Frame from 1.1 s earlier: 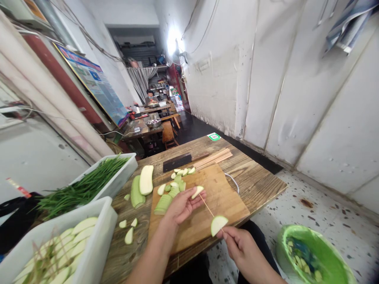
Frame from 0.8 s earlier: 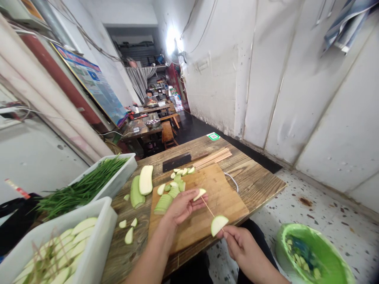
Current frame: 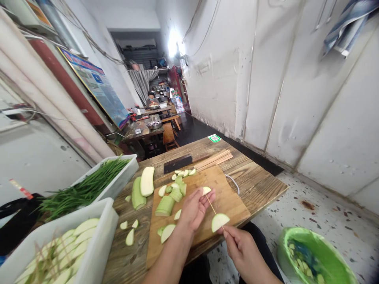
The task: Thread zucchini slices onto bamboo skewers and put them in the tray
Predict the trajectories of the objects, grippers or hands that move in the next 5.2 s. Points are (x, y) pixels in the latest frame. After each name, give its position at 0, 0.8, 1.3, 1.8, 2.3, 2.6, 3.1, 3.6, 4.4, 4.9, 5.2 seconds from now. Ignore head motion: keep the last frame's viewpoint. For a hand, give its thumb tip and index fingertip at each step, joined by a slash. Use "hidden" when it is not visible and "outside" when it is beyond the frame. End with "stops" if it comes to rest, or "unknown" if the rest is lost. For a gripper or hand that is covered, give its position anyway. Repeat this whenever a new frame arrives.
bamboo skewer with zucchini: (218, 219) (221, 222) (220, 228) (218, 227) (218, 225) (217, 224) (214, 217) (209, 211) (214, 221) (207, 233) (206, 233)
half-moon zucchini slice: (206, 191) (210, 192) (200, 191) (201, 193) (203, 192) (204, 193) (207, 196) (207, 202) (211, 212) (202, 225) (202, 225)
half-moon zucchini slice: (178, 215) (178, 215) (178, 215) (178, 215) (178, 215) (178, 215) (178, 215) (178, 215) (183, 206) (183, 200) (184, 201)
left hand: (203, 189)/(206, 189) (206, 191)/(210, 190) (199, 190)/(201, 189) (199, 191)/(201, 190) (200, 191)/(203, 190) (201, 193)/(203, 191) (203, 195)/(204, 194) (204, 199)/(208, 196) (185, 207)/(183, 201) (182, 197)/(185, 196) (185, 198)/(186, 197)
right hand: (222, 231)/(221, 244) (224, 233)/(225, 251) (225, 243)/(226, 258) (224, 241)/(222, 257) (222, 239)/(223, 254) (221, 235)/(224, 254) (217, 229)/(221, 244) (214, 220)/(210, 229) (218, 232)/(215, 243) (213, 245)/(212, 260) (214, 245)/(211, 260)

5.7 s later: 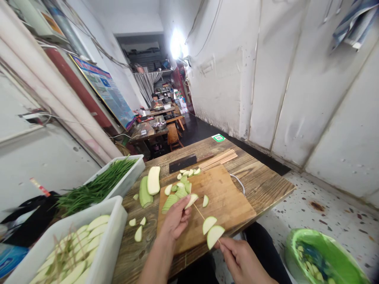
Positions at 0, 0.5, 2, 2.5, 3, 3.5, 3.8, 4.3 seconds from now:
bamboo skewer with zucchini: (213, 232) (213, 233) (213, 231) (212, 226) (213, 224) (215, 220) (215, 215) (228, 208)
half-moon zucchini slice: (209, 224) (209, 225) (210, 222) (209, 218) (210, 215) (212, 211) (213, 207) (226, 201)
half-moon zucchini slice: (192, 200) (192, 199) (198, 199) (199, 195) (202, 195) (208, 198) (209, 199) (224, 193)
left hand: (192, 196)/(193, 197) (193, 195)/(193, 197) (198, 195)/(200, 196) (196, 189)/(200, 189) (198, 191)/(202, 190) (207, 194)/(209, 195) (200, 195)/(206, 193) (191, 191)/(192, 182)
right hand: (220, 245)/(221, 260) (219, 245)/(222, 260) (219, 243)/(217, 258) (216, 239)/(213, 253) (218, 234)/(215, 249) (218, 230)/(216, 245) (220, 226)/(216, 238) (231, 218)/(227, 225)

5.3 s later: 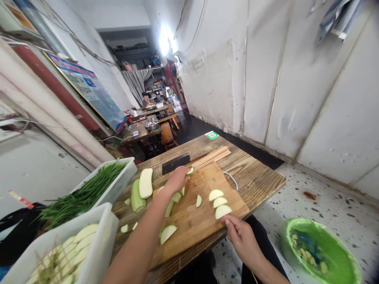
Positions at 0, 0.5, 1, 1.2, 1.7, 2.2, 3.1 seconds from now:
bamboo skewer with zucchini: (222, 209) (224, 209) (214, 219) (213, 222) (212, 222) (213, 223) (213, 218)
half-moon zucchini slice: (220, 202) (222, 202) (211, 210) (209, 213) (208, 214) (209, 214) (210, 209)
half-moon zucchini slice: (216, 194) (217, 194) (205, 202) (204, 205) (203, 206) (204, 207) (206, 201)
small zucchini slice: (190, 171) (192, 179) (195, 188) (194, 190) (193, 191) (193, 192) (200, 189)
right hand: (225, 220)/(222, 228) (226, 220)/(225, 229) (219, 230)/(217, 242) (217, 232)/(214, 245) (216, 233)/(213, 244) (217, 233)/(213, 245) (216, 228)/(214, 242)

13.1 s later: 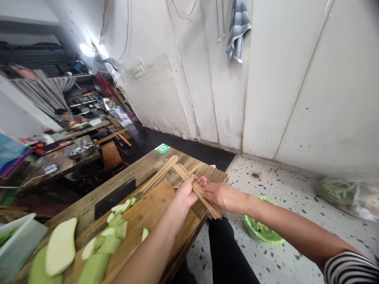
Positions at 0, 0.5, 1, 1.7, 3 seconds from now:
bundle of bamboo skewers: (198, 190) (199, 189) (192, 185) (189, 188) (196, 188)
left hand: (197, 176)/(196, 178) (192, 172)/(196, 172) (193, 171)/(189, 171) (191, 177)/(180, 168) (188, 175)/(185, 171)
right hand: (205, 197)/(203, 202) (228, 210)/(227, 214) (231, 204)/(234, 207) (219, 203)/(220, 204) (211, 184)/(212, 188)

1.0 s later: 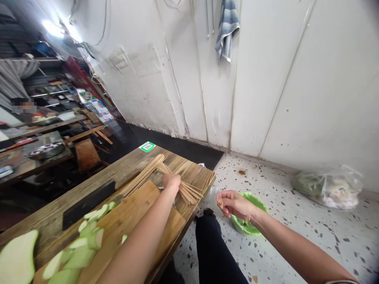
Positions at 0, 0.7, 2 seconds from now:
left hand: (180, 170)/(177, 170) (178, 176)/(166, 167) (175, 175)/(172, 170)
right hand: (217, 202)/(220, 205) (205, 202)/(207, 203) (198, 183)/(200, 186)

